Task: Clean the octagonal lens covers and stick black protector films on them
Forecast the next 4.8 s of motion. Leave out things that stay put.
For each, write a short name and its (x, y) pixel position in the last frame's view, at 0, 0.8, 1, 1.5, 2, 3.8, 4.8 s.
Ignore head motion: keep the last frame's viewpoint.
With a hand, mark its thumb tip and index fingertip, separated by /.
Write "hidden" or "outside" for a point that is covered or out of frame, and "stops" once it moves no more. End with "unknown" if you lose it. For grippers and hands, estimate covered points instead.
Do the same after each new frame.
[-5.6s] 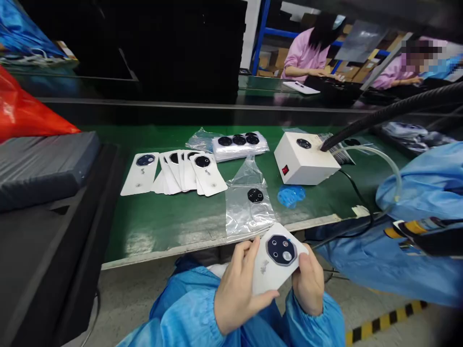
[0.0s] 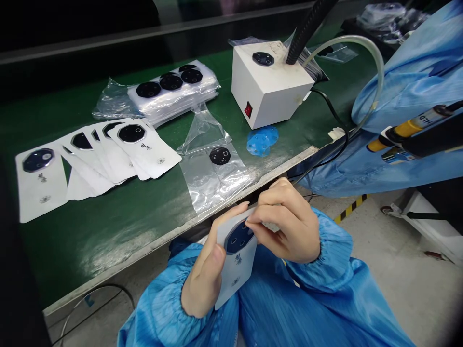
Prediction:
white phone back cover: (237, 257) (236, 257) (235, 255) (234, 255) (231, 248) (223, 237) (226, 275)
blue octagonal film: (238, 236) (236, 232) (235, 230) (235, 230) (233, 223) (231, 218) (261, 138)
left hand: (212, 239)/(233, 209) (213, 231)/(232, 203) (218, 231)/(235, 201) (208, 226)/(227, 201) (206, 223)/(223, 195) (212, 230)/(218, 198) (197, 214)/(229, 188)
right hand: (249, 219)/(250, 222) (248, 220)/(243, 222) (245, 216)/(243, 220) (244, 219)/(242, 223) (240, 224)/(242, 226) (235, 226)/(239, 227) (269, 136)/(271, 128)

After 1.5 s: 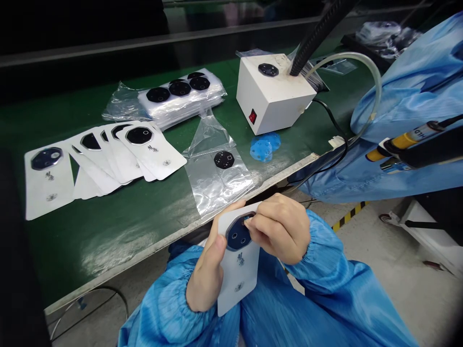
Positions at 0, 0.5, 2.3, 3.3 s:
white phone back cover: (239, 257) (237, 250) (227, 240) (231, 277)
blue octagonal film: (240, 232) (238, 226) (237, 221) (265, 144)
left hand: (214, 228)/(233, 204) (213, 225)/(229, 198) (216, 232)/(222, 201) (204, 216)/(234, 191)
right hand: (250, 222)/(248, 226) (246, 227)/(248, 229) (240, 229)/(245, 230) (272, 143)/(275, 135)

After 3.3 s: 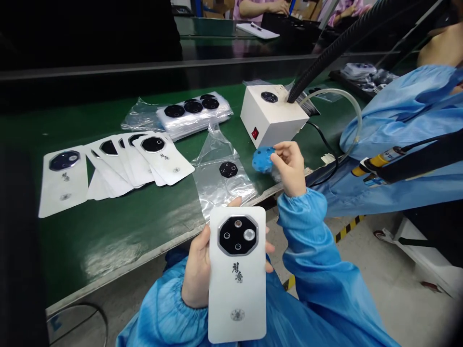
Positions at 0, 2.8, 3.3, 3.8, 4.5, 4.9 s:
white phone back cover: (237, 273) (232, 259) (233, 259) (231, 260) (235, 268) (236, 270)
left hand: (215, 217)/(240, 197) (227, 227)/(249, 208) (229, 227)/(249, 207) unknown
right hand: (273, 157)/(275, 150) (250, 228)/(243, 237) (249, 229)/(243, 237) (246, 227)/(243, 234) (242, 224)/(244, 230) (235, 218)/(245, 216)

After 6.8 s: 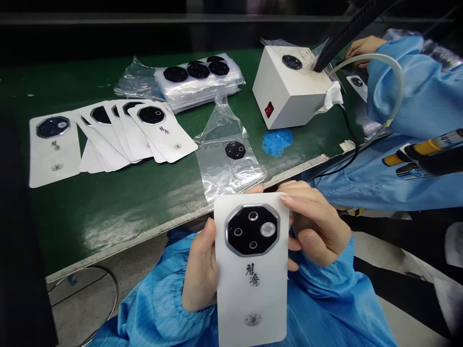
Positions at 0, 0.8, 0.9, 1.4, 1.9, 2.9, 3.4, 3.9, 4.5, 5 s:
white phone back cover: (252, 273) (334, 207) (348, 204) (360, 207) (259, 227) (196, 265) (198, 265) (198, 262) (196, 260) (195, 255)
left hand: (225, 212)/(261, 185) (352, 171)/(363, 176) (369, 165)/(380, 175) (390, 163)/(401, 172) (262, 180)/(270, 171) (163, 210)/(208, 181) (167, 211)/(211, 183) (166, 206)/(210, 180) (162, 205)/(205, 176) (157, 206)/(197, 176)
right hand: (302, 238)/(285, 202) (376, 193)/(372, 186) (394, 189)/(391, 182) (431, 194)/(423, 185) (309, 181)/(298, 176) (237, 159)/(235, 144) (237, 159)/(235, 144) (238, 159)/(236, 143) (238, 158)/(233, 139) (239, 161)/(237, 145)

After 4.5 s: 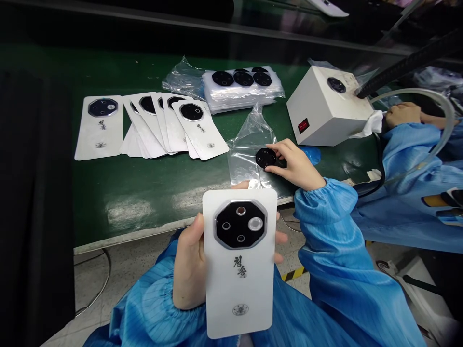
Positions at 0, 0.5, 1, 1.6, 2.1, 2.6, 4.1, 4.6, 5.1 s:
white phone back cover: (239, 265) (236, 260) (239, 246) (239, 248) (241, 255) stops
black octagonal lens protector: (266, 158) (268, 162) (265, 211) (253, 263) (248, 224) stops
left hand: (213, 203)/(247, 181) (209, 203)/(237, 179) (213, 197)/(224, 174) (212, 200)/(228, 180) (222, 208)/(243, 186) (238, 228)/(241, 188) (239, 227)/(244, 194) (241, 226)/(243, 193) (243, 226)/(245, 193)
right hand: (266, 167)/(265, 148) (267, 170)/(268, 154) (262, 241)/(272, 192) (248, 291)/(259, 255) (243, 249)/(252, 210) (242, 246)/(248, 214) (249, 239)/(253, 212) (252, 235)/(255, 209) (252, 236)/(253, 212)

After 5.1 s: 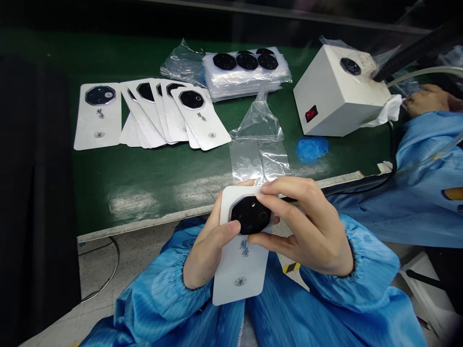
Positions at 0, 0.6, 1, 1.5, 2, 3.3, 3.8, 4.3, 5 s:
white phone back cover: (242, 245) (244, 243) (244, 243) (244, 244) (248, 247) (257, 249) stops
left hand: (245, 217)/(248, 184) (247, 213)/(250, 183) (251, 221)/(242, 176) (245, 214)/(247, 181) (243, 217)/(247, 186) (243, 219)/(247, 191) (242, 219)/(248, 190) (240, 213)/(243, 183) (251, 222)/(247, 185)
right hand: (255, 227)/(256, 203) (251, 232)/(259, 202) (252, 228)/(260, 203) (254, 226)/(255, 203) (253, 239)/(257, 203) (258, 236)/(262, 198) (261, 236)/(262, 197) (255, 233)/(258, 195) (254, 236)/(257, 190)

